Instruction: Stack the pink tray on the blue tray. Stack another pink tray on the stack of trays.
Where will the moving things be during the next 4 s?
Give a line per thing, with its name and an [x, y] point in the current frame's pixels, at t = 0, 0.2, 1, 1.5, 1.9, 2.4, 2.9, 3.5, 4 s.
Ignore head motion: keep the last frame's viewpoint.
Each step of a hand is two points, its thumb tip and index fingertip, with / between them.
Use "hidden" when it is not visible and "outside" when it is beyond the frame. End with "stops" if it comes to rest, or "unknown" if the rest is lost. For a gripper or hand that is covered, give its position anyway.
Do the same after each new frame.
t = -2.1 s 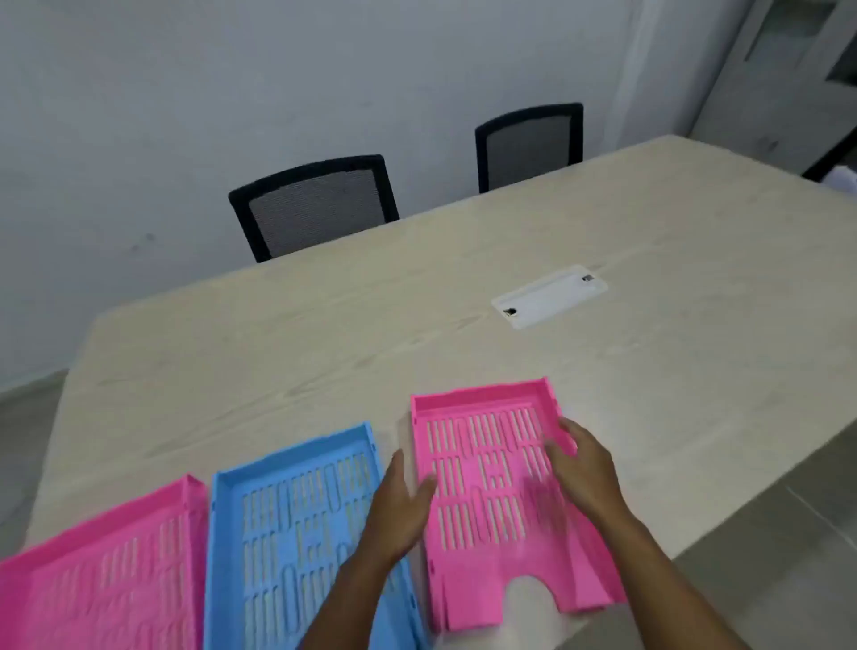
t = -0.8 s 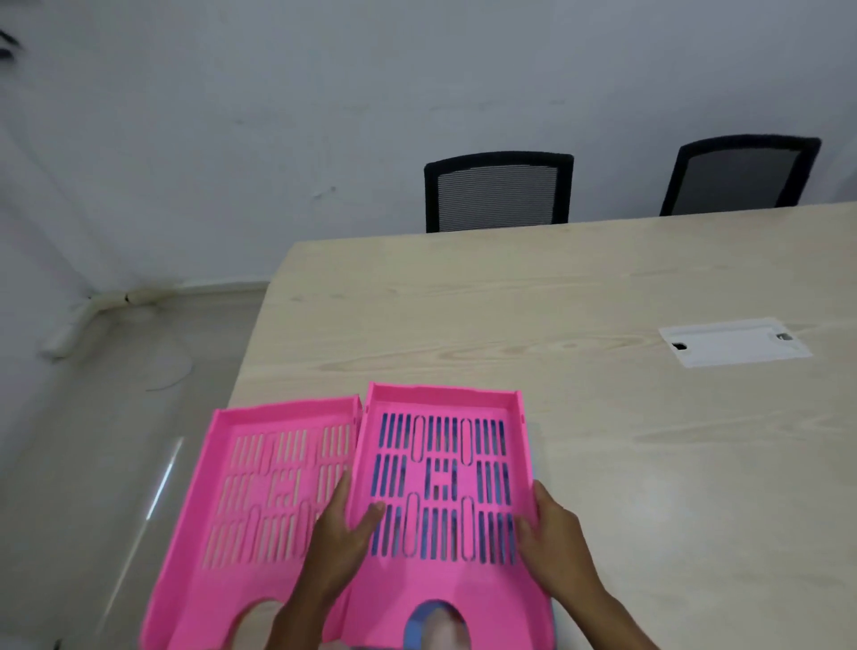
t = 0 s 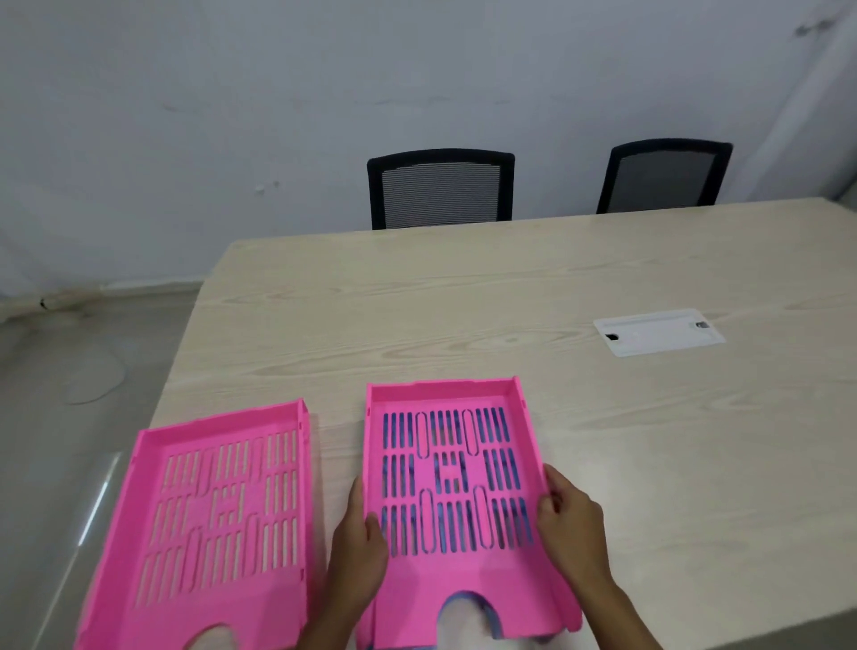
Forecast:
pink slotted plastic tray: [453, 493] [452, 491] [469, 478] stops
pink slotted plastic tray: [221, 523] [221, 523] [221, 523] [221, 523] [221, 523] [200, 530] [305, 431] [467, 468] [467, 470]
left hand: [372, 518]/[362, 473] [370, 519]/[359, 474] [389, 503]/[375, 462] [381, 496]/[366, 466] [230, 513]/[215, 484] [93, 599]/[109, 581] [200, 483]/[204, 446] [379, 503]/[387, 468] [387, 465]/[377, 458]
right hand: [555, 502]/[530, 475] [538, 495]/[524, 475] [553, 477]/[534, 465] [548, 462]/[556, 438] [359, 462]/[365, 430] [298, 526]/[286, 510] [409, 432]/[410, 397] [566, 470]/[551, 449] [557, 447]/[545, 448]

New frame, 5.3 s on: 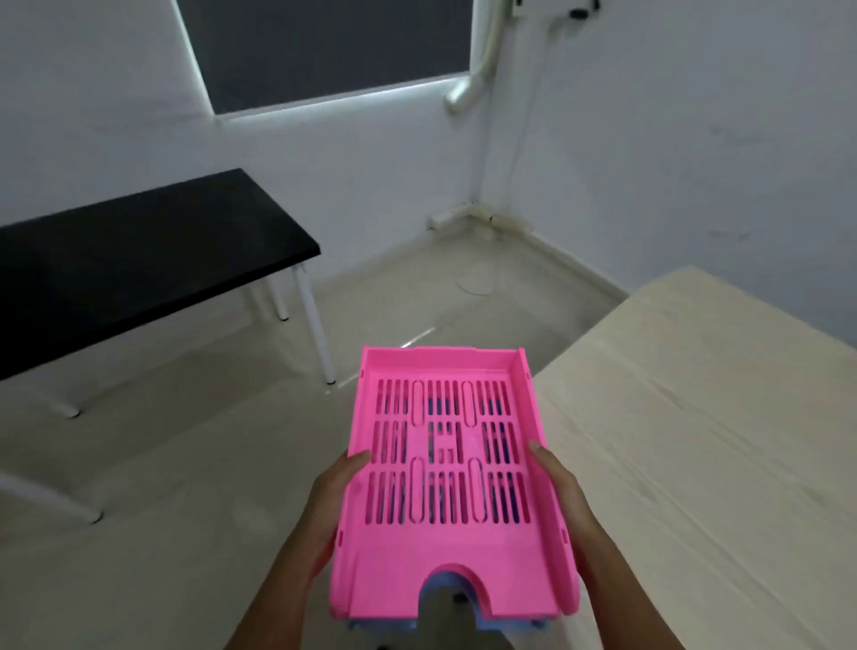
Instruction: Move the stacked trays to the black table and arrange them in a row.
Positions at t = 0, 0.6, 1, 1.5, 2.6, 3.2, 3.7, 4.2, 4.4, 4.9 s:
pink slotted plastic tray: [471, 576] [244, 423] [169, 310] [121, 271] [83, 240] [83, 240] [83, 240] [83, 240] [88, 241] outside
blue slotted plastic tray: [458, 582] [215, 420] [151, 306] [109, 272] [104, 257] stops
pink slotted plastic tray: [447, 462] [202, 359] [125, 267] [87, 239] [168, 176] [219, 227] stops
left hand: [371, 460]/[388, 459] [100, 366]/[131, 370] [32, 260]/[60, 269] [1, 226]/[24, 235] [99, 141]/[100, 150] [170, 189]/[165, 201] [141, 172]/[127, 172] [6, 210]/outside [14, 221]/[13, 223] outside
right hand: [528, 449]/[502, 459] [255, 301]/[234, 330] [166, 214]/[157, 242] [117, 190]/[107, 207] [188, 130]/[176, 128] [236, 174]/[228, 179] [217, 160]/[212, 163] [123, 193]/[124, 190] [125, 200]/[125, 200] outside

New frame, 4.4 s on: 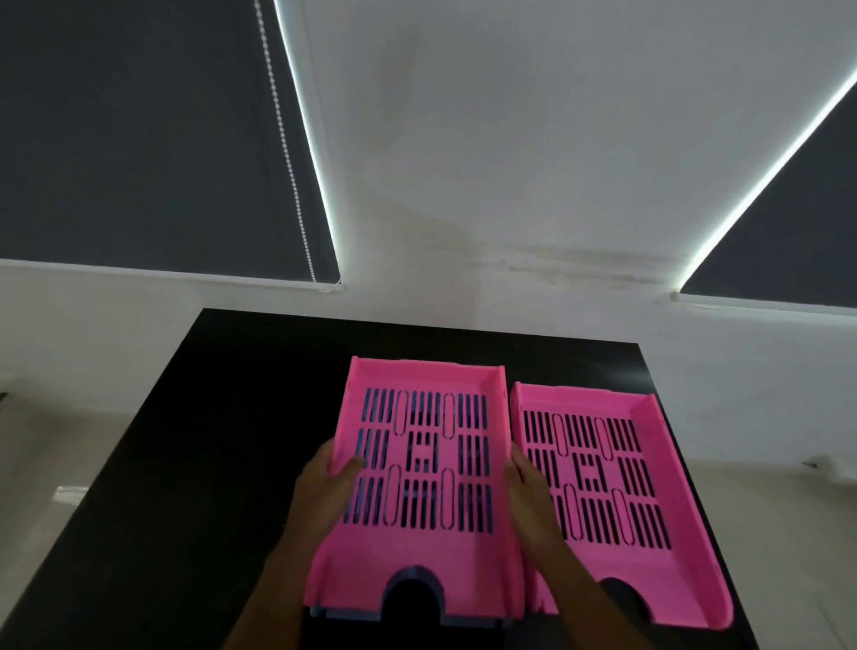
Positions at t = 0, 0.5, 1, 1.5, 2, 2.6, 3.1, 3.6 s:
pink slotted plastic tray: [420, 472] [279, 441] [237, 482] [244, 480] [244, 480] [271, 482] [286, 437] [291, 415]
blue slotted plastic tray: [415, 574] [415, 574] [415, 574] [415, 574] [415, 574] [432, 480] [436, 423] [434, 401]
pink slotted plastic tray: [595, 488] [595, 488] [595, 488] [595, 488] [595, 488] [591, 495] [580, 442] [573, 421]
left hand: [359, 459]/[356, 441] [188, 433]/[196, 426] [141, 469]/[149, 479] [202, 437]/[182, 416] [347, 498]/[311, 445] [354, 493]/[337, 457] [367, 438]/[352, 404] [376, 415]/[353, 383]
right hand: [508, 463]/[502, 440] [334, 440]/[337, 405] [260, 478]/[278, 442] [327, 431]/[344, 409] [492, 508]/[538, 483] [511, 506]/[513, 522] [507, 449]/[509, 462] [504, 424]/[508, 438]

